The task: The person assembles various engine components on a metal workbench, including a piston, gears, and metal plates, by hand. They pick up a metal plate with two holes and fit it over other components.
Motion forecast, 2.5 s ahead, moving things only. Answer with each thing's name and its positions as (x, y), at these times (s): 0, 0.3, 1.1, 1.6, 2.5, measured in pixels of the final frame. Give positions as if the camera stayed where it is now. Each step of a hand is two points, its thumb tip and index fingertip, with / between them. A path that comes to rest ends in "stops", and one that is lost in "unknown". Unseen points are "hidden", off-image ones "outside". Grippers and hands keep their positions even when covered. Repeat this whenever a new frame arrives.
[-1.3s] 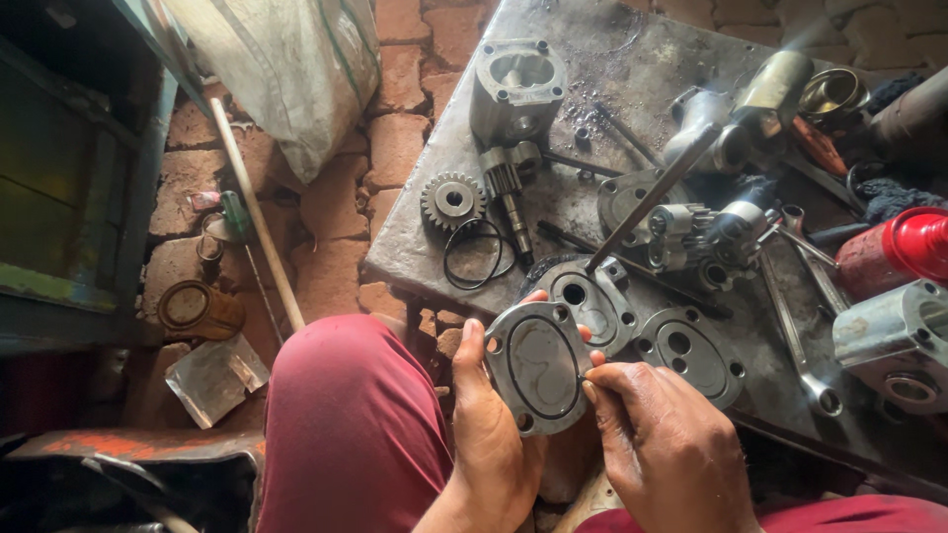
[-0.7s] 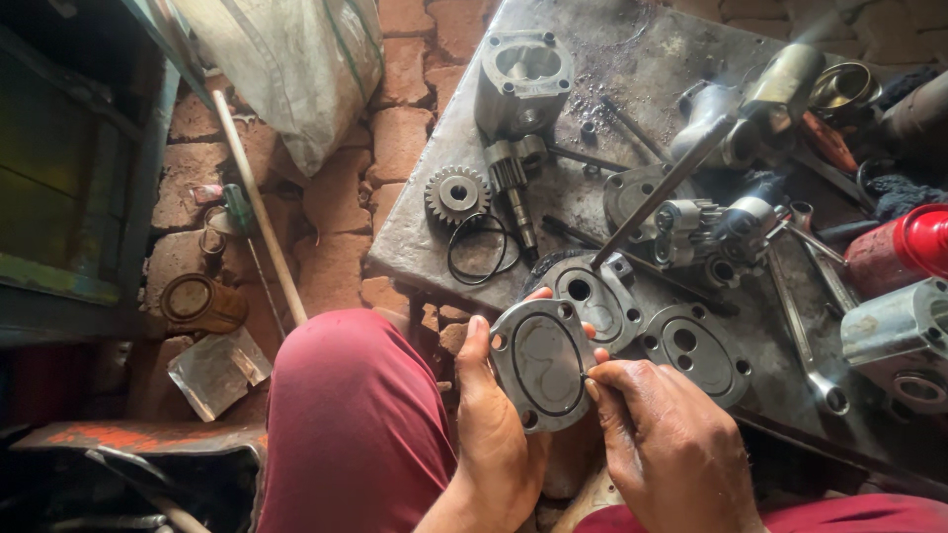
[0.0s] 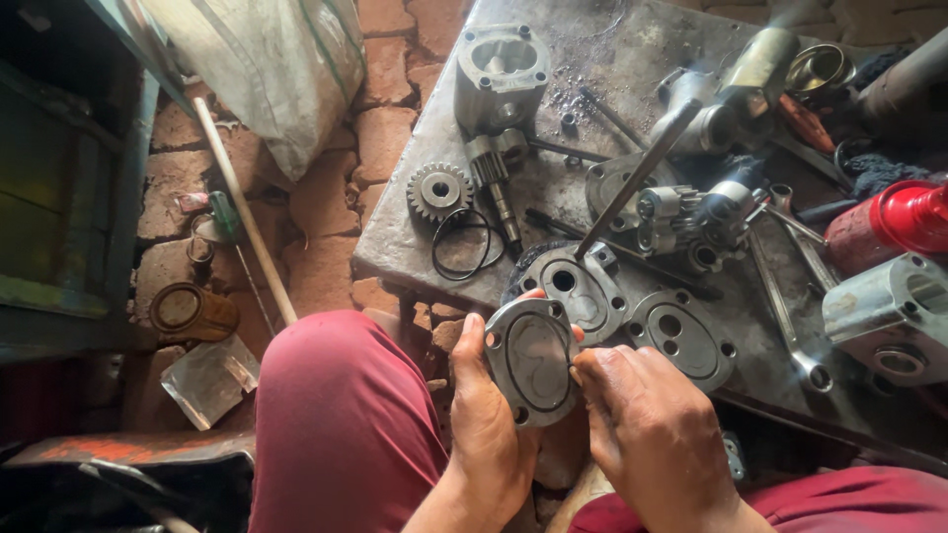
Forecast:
left hand: (469, 316)/(542, 297) (468, 310)/(544, 296) (469, 313)/(543, 295) (478, 318)/(550, 306) (496, 323)/(549, 297)
right hand: (581, 380)/(588, 368) (584, 376)/(590, 365) (584, 379)/(590, 365) (583, 373)/(589, 361) (566, 366)/(565, 362)

